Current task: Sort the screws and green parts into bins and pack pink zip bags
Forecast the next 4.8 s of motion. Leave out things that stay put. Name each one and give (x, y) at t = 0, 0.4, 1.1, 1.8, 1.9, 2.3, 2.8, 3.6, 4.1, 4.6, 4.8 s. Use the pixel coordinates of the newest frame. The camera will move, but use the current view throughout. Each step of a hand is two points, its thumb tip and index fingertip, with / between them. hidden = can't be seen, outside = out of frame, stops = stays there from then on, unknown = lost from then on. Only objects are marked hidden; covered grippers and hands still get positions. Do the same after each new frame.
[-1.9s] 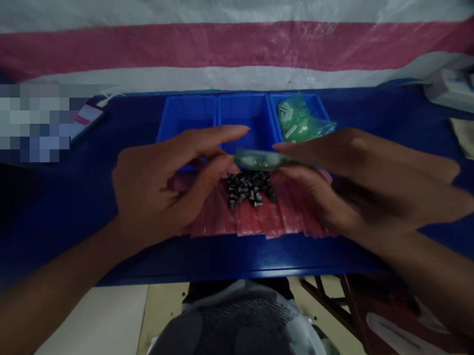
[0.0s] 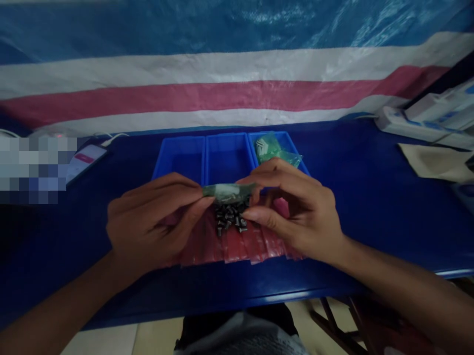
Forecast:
green zip bag of parts: (230, 191) (282, 154) (271, 167) (270, 169) (270, 168) (278, 167) (272, 167) (284, 173) stops
left hand: (211, 194)/(225, 207) (200, 187)/(215, 198) (201, 185)/(208, 199) (201, 185)/(207, 198) (203, 185)/(208, 198) (203, 182)/(210, 194) (203, 181)/(213, 183) (214, 194)/(220, 189) (214, 193)/(220, 189) (209, 194)/(216, 188) (207, 194)/(215, 188)
right hand: (237, 211)/(236, 196) (292, 142)/(282, 137) (280, 170)/(273, 177) (272, 171)/(269, 166) (278, 168)/(275, 169) (268, 174)/(255, 147) (272, 175)/(253, 145) (251, 224)/(240, 227) (245, 219)/(240, 221) (263, 152)/(255, 157) (257, 150)/(254, 156)

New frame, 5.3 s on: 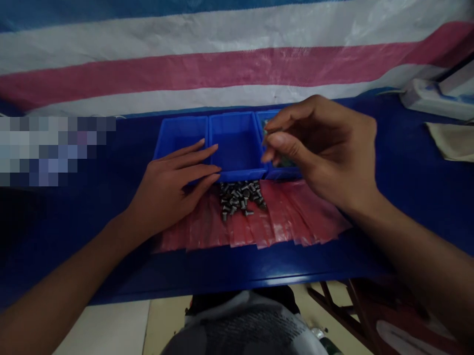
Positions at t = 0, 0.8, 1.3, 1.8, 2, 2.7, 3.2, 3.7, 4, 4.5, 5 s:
small metal screw: (267, 136) (264, 166) (262, 167) (239, 150) stops
small metal screw: hidden hidden hidden hidden hidden (255, 173) (250, 169) (233, 134) stops
small metal screw: hidden hidden hidden hidden hidden hidden hidden hidden hidden (232, 204) (246, 212)
right hand: (260, 139)/(268, 137) (255, 176)/(244, 142) (254, 181)/(251, 153) (254, 178)/(237, 174) (239, 209)/(222, 206) (255, 178)/(250, 173) (252, 162)/(243, 166) (235, 214)/(232, 218) (232, 222)/(229, 222) (240, 206)/(231, 210) (234, 217)/(245, 213)

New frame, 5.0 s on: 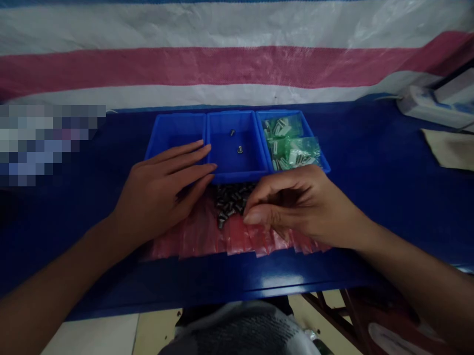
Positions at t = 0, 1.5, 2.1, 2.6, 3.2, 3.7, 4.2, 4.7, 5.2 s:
small metal screw: (245, 218) (215, 135) stops
small metal screw: hidden (247, 203) (219, 135) stops
small metal screw: hidden hidden hidden (242, 206) (236, 146) (236, 146) (236, 146) hidden hidden
small metal screw: hidden hidden hidden hidden hidden hidden (259, 207) (247, 137) hidden
right hand: (233, 226)/(246, 221) (235, 214)/(251, 217) (239, 213)/(234, 219) (245, 205)/(240, 213) (242, 212)/(226, 210) (241, 210)/(235, 218) (238, 198)/(249, 207) (235, 216)/(222, 217) (246, 202)/(230, 205)

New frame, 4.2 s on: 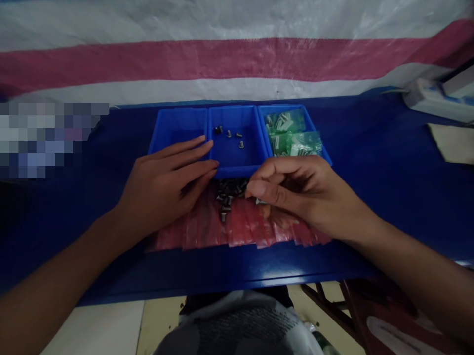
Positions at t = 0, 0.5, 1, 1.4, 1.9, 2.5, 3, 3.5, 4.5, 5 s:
small metal screw: (259, 201) (247, 132) hidden hidden hidden hidden hidden hidden hidden hidden
small metal screw: hidden hidden (241, 191) (233, 147) (233, 147) hidden hidden hidden hidden hidden
right hand: (238, 191)/(249, 200) (236, 210)/(223, 211) (246, 195)/(231, 198) (253, 168)/(240, 157) (239, 210)/(232, 212) (245, 198)/(241, 203) (244, 199)/(238, 202) (254, 185)/(236, 193) (251, 190)/(234, 180) (240, 201)/(229, 200)

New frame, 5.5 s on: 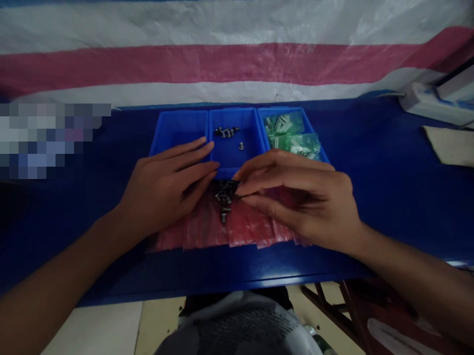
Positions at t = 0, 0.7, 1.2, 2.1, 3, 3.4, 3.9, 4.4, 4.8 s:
small metal screw: hidden hidden (229, 193) (225, 146) hidden hidden hidden hidden hidden
right hand: (243, 198)/(235, 200) (256, 186)/(231, 172) (240, 198)/(235, 206) (265, 160)/(250, 146) unknown

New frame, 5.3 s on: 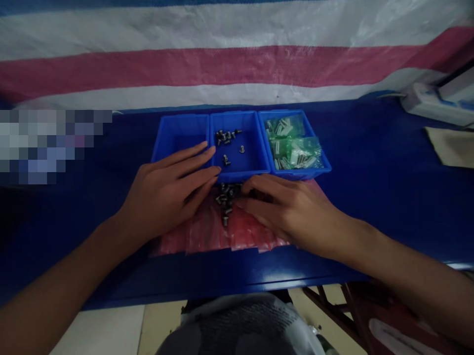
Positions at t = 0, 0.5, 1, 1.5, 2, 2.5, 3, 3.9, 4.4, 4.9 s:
small metal screw: hidden hidden (258, 198) (269, 173) (262, 201) hidden hidden hidden hidden hidden
small metal screw: hidden hidden hidden hidden hidden hidden hidden (259, 194) (258, 202) (235, 149)
right hand: (249, 206)/(243, 210) (253, 203)/(246, 208) (248, 208)/(246, 197) (256, 186)/(251, 173) (254, 203)/(258, 209) (257, 188)/(238, 187) (237, 204)/(223, 200) (255, 205)/(254, 200) (254, 208)/(259, 205) (255, 196)/(244, 199)

